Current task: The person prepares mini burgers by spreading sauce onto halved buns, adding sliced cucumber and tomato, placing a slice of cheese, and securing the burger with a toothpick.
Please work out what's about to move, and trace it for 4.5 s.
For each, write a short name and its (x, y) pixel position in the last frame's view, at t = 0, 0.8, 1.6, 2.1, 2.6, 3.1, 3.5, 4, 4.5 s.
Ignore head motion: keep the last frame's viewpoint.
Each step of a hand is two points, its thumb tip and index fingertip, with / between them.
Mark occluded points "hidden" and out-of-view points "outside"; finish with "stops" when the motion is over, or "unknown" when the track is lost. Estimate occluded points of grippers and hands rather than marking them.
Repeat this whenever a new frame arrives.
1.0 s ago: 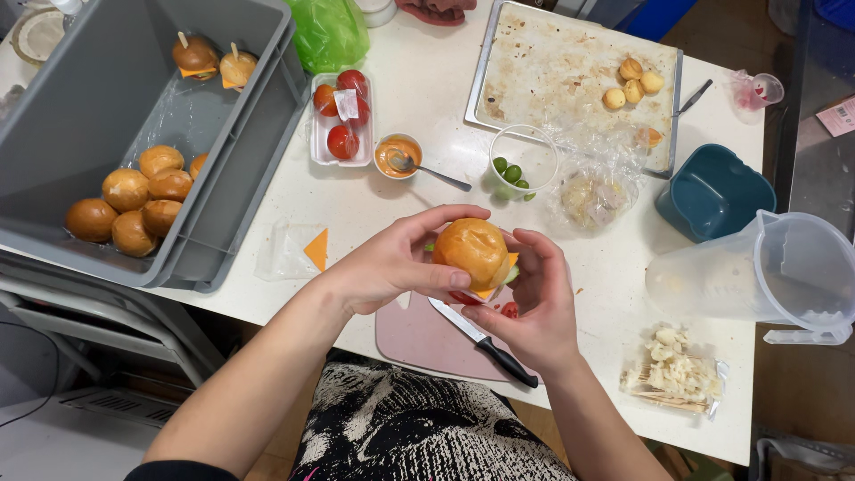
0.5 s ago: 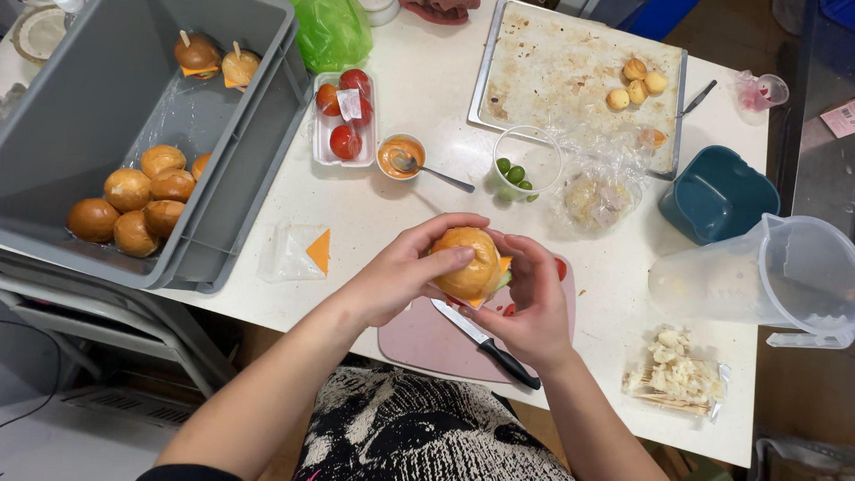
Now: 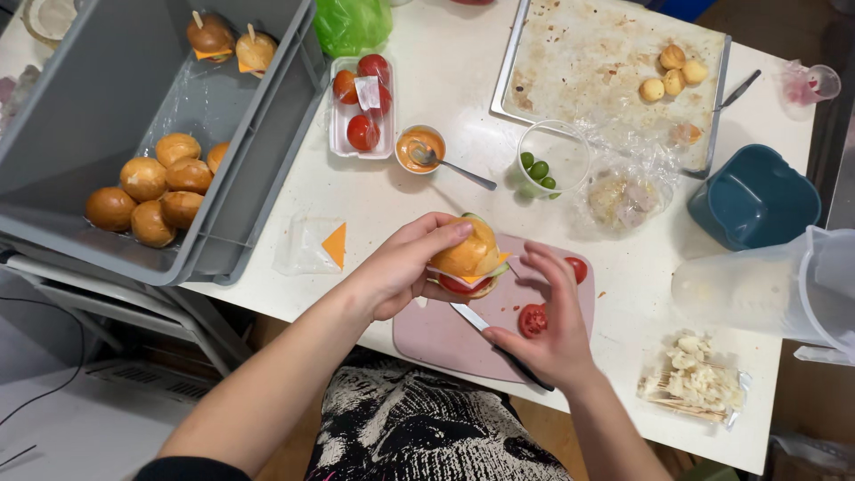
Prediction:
mini burger with cheese, ham, tomato and cucumber: (466, 259) (489, 276) (480, 307) (467, 328) (490, 329) stops
left hand: (462, 222)/(469, 231) (504, 341)/(473, 230) (420, 312)/(486, 267) (409, 298)/(490, 295) (437, 297)/(511, 301) stops
right hand: (487, 332)/(529, 256) (488, 330)/(513, 250) (472, 360)/(523, 299) (667, 408)/(669, 402) (641, 388)/(651, 389) (710, 388)/(722, 383) (711, 362)/(718, 364) (620, 404)/(623, 416) (635, 394)/(630, 402)

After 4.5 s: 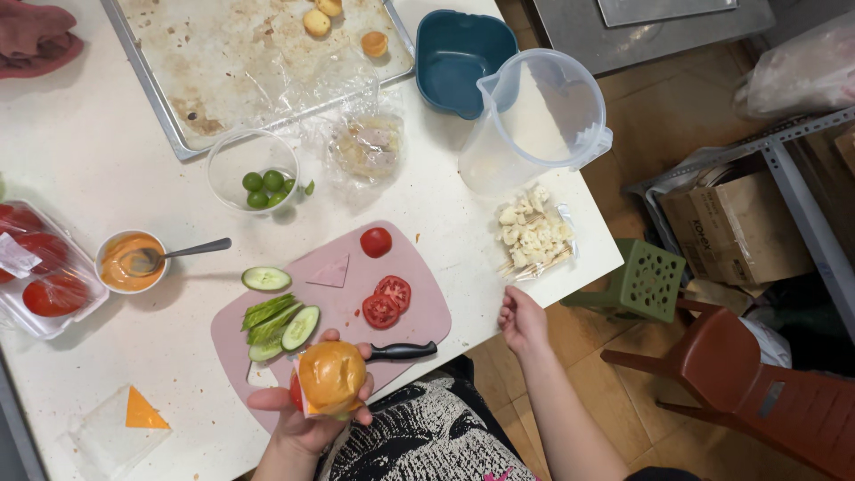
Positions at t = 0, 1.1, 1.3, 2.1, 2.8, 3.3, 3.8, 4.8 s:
mini burger with cheese, ham, tomato and cucumber: (330, 379) (325, 397) (326, 397) (298, 403) outside outside outside outside
wooden toothpick: hidden hidden (481, 304) (433, 341) (213, 446) outside outside (197, 472)
left hand: (252, 399)/(335, 337) (250, 422)/(330, 353) (248, 425)/(329, 353) (214, 449)/(299, 345) outside/(189, 434) outside/(153, 450) outside/(138, 464) outside/(141, 458)
right hand: (509, 287)/(510, 295) (500, 309)/(505, 307) (482, 300)/(482, 297) (458, 354)/(444, 348) (224, 442)/(199, 425) outside outside/(161, 473) outside/(186, 476)

